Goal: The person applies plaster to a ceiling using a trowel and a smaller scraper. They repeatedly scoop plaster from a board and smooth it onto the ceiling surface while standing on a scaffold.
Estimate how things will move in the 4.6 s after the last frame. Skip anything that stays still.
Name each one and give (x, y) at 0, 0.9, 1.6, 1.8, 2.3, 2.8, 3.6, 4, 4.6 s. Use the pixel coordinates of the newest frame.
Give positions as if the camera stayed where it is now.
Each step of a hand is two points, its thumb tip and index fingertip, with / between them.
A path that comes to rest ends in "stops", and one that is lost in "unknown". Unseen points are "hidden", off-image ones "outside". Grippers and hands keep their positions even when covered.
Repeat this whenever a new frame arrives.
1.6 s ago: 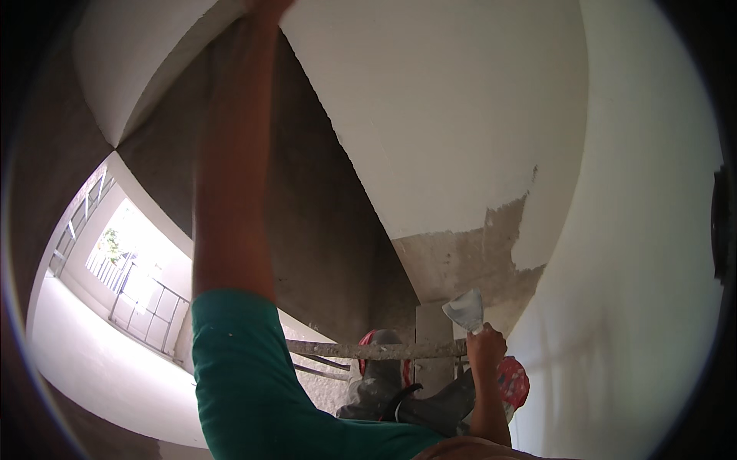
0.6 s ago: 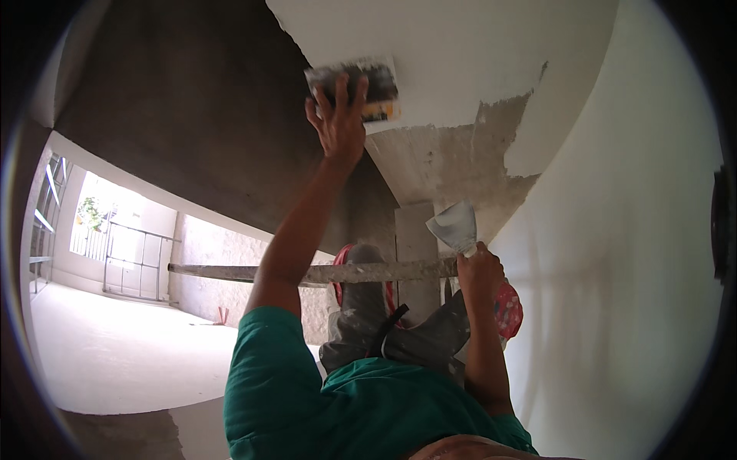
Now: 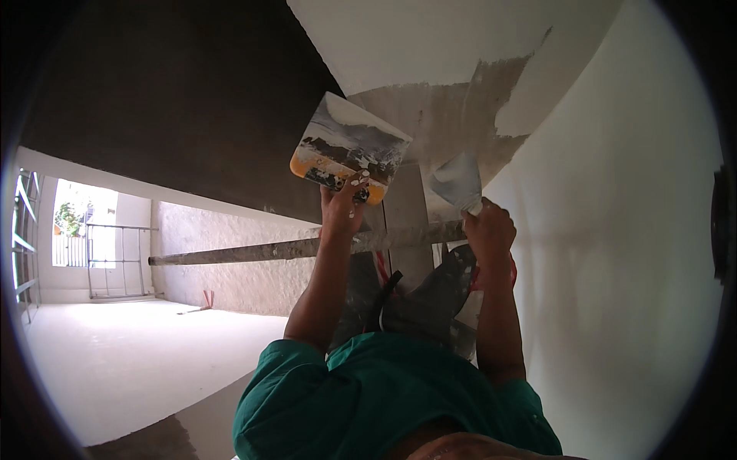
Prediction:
wide plastering trowel with orange and black grip: (350, 149) (314, 114) (296, 41) (279, 10) outside hidden (246, 97) (299, 79) (325, 108)
small metal putty scraper: (459, 186) (467, 197) (465, 195) (464, 194) (462, 192) (456, 190) (465, 181) (431, 162) (437, 205)
left hand: (362, 187)/(353, 168) (323, 126)/(316, 116) (298, 50)/(282, 35) (286, 20)/(271, 5) outside unknown
right hand: (464, 214)/(477, 210) (467, 219)/(480, 215) (466, 216)/(477, 215) (467, 215)/(478, 215) (468, 212)/(479, 213) (464, 213)/(476, 213) (464, 206)/(476, 200) (450, 185)/(459, 164) (445, 227)/(459, 217)

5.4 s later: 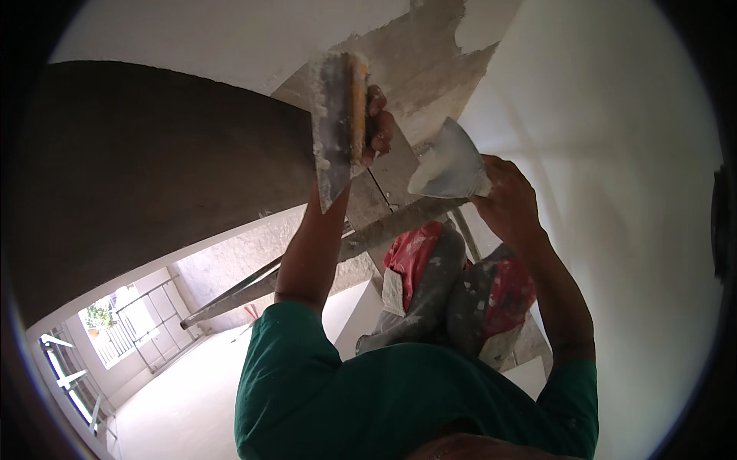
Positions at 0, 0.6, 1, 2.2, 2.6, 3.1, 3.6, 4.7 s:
wide plastering trowel with orange and black grip: (340, 121) (403, 175) (219, 173) hidden hidden hidden hidden (291, 333)
small metal putty scraper: (454, 167) (504, 200) (533, 220) (576, 313) (579, 314) (581, 331) (569, 338) (597, 360)
left hand: (329, 103)/(382, 101) (383, 156)/(381, 149) (201, 200)/(201, 179) unknown
right hand: (471, 190)/(475, 170) (528, 233)/(538, 204) (538, 249)/(548, 224) (567, 351)/(581, 333) (572, 353)/(584, 335) (568, 369)/(583, 351) (558, 377)/(575, 359) (583, 394)/(594, 379)

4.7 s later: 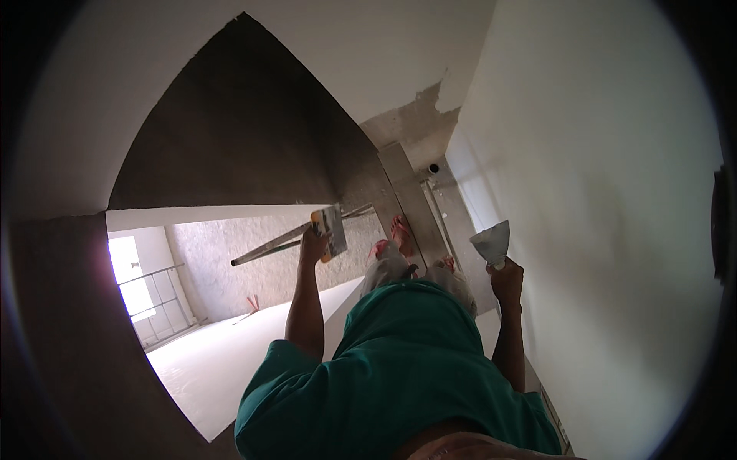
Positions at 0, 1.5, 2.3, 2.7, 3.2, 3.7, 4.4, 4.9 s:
wide plastering trowel with orange and black grip: (329, 232) (343, 271) (346, 272) (349, 272) (348, 261) (349, 245) (374, 165) (338, 22)
small metal putty scraper: (493, 246) (525, 286) (526, 280) (532, 278) (534, 277) (524, 264) (500, 254) (492, 227)
left hand: (332, 234)/(325, 228) (344, 268)/(336, 270) (346, 271)/(339, 272) (349, 275)/(341, 272) (350, 266)/(341, 261) (350, 257)/(346, 247) (371, 176)/(364, 170) (327, 37)/(344, 11)
right hand: (489, 268)/(497, 264) (516, 300)/(518, 305) (516, 296)/(517, 300) (520, 295)/(521, 299) (522, 295)/(523, 297) (515, 283)/(517, 286) (490, 272)/(494, 267) (486, 242)/(490, 236)

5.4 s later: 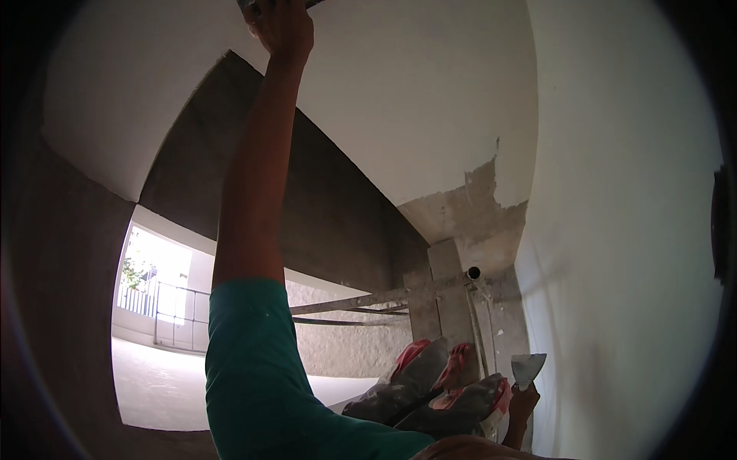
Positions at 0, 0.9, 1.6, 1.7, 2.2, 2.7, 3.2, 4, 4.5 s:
wide plastering trowel with orange and black grip: (276, 3) hidden (252, 18) (258, 25) (294, 36) (321, 51) (355, 345) (501, 310) (502, 319)
small metal putty scraper: (526, 370) (530, 372) (529, 378) (527, 379) (530, 381) (525, 386) (526, 402) (567, 362) (579, 355)
left hand: (286, 6)/outside (267, 5)/outside (256, 34)/(257, 2) (263, 36)/(263, 6) (293, 56)/(294, 21) (321, 73)/(323, 41) (354, 357)/(364, 334) (379, 354)/(379, 336) (472, 366)/(486, 336)
right hand: (513, 388)/(522, 382) (515, 391)/(524, 383) (517, 397)/(526, 389) (514, 397)/(524, 388) (517, 400)/(526, 393) (511, 404)/(521, 398) (500, 415)/(509, 414) (500, 369)/(513, 379) (503, 375)/(524, 377)

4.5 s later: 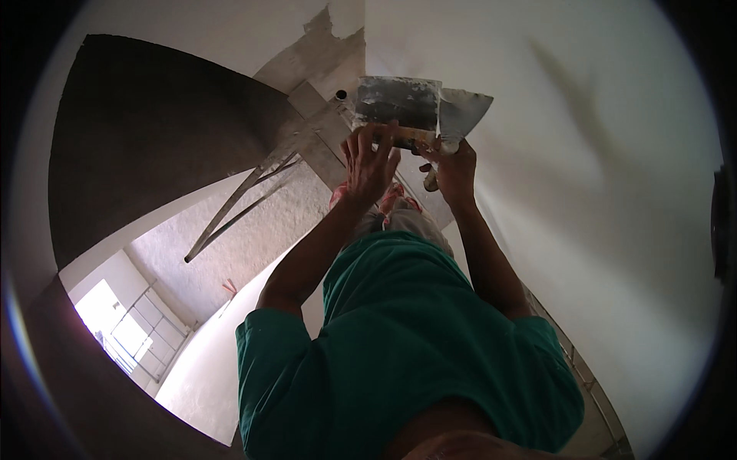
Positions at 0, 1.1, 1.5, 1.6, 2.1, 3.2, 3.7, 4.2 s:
wide plastering trowel with orange and black grip: (397, 113) (367, 104) (378, 92) (377, 91) (361, 94) (340, 110) (340, 131) (385, 175)
small metal putty scraper: (459, 118) (406, 125) (389, 128) (389, 129) (415, 130) (434, 121) (459, 83) (429, 101)
left hand: (393, 150)/(393, 126) (385, 129)/(368, 116) (389, 134)/(373, 113) (390, 132)/(373, 112) (379, 128)/(362, 117) (328, 129)/(330, 117) (332, 140)/(329, 123) (352, 182)/(353, 156)
right hand: (418, 144)/(431, 142) (406, 170)/(414, 173) (397, 175)/(404, 174) (400, 176)/(407, 176) (421, 177)/(428, 177) (446, 167)/(453, 157) (455, 138)/(464, 114) (462, 113)/(459, 104)

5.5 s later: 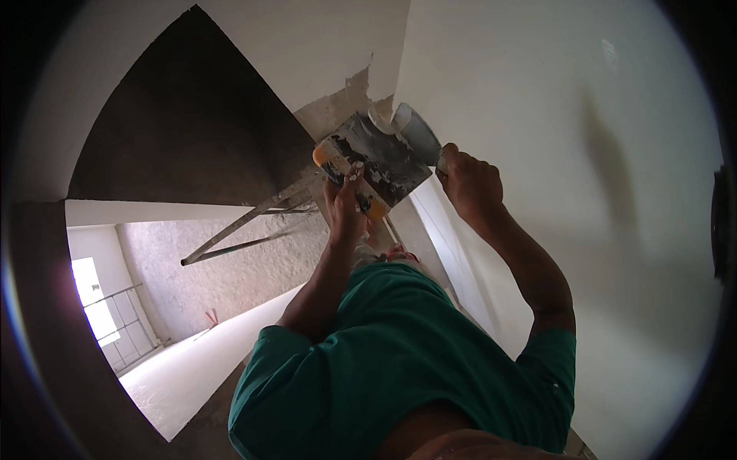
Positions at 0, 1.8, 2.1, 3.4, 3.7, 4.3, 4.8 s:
wide plastering trowel with orange and black grip: (371, 164) (303, 244) (304, 255) (267, 243) (258, 267) (262, 289) (279, 313)
small metal putty scraper: (419, 138) (461, 197) (449, 200) (227, 208) (209, 256) (215, 297) (231, 323)
left hand: (359, 173)/(355, 164) (300, 249)/(297, 246) (304, 261)/(299, 258) (253, 247)/(257, 241) (249, 275)/(250, 269) (253, 300)/(256, 295) (272, 329)/(274, 322)
right hand: (444, 171)/(453, 162) (454, 221)/(458, 218) (447, 225)/(451, 217) (267, 207)/(256, 203) (354, 183)/(350, 178) (324, 177)/(331, 177) (362, 198)/(363, 196)

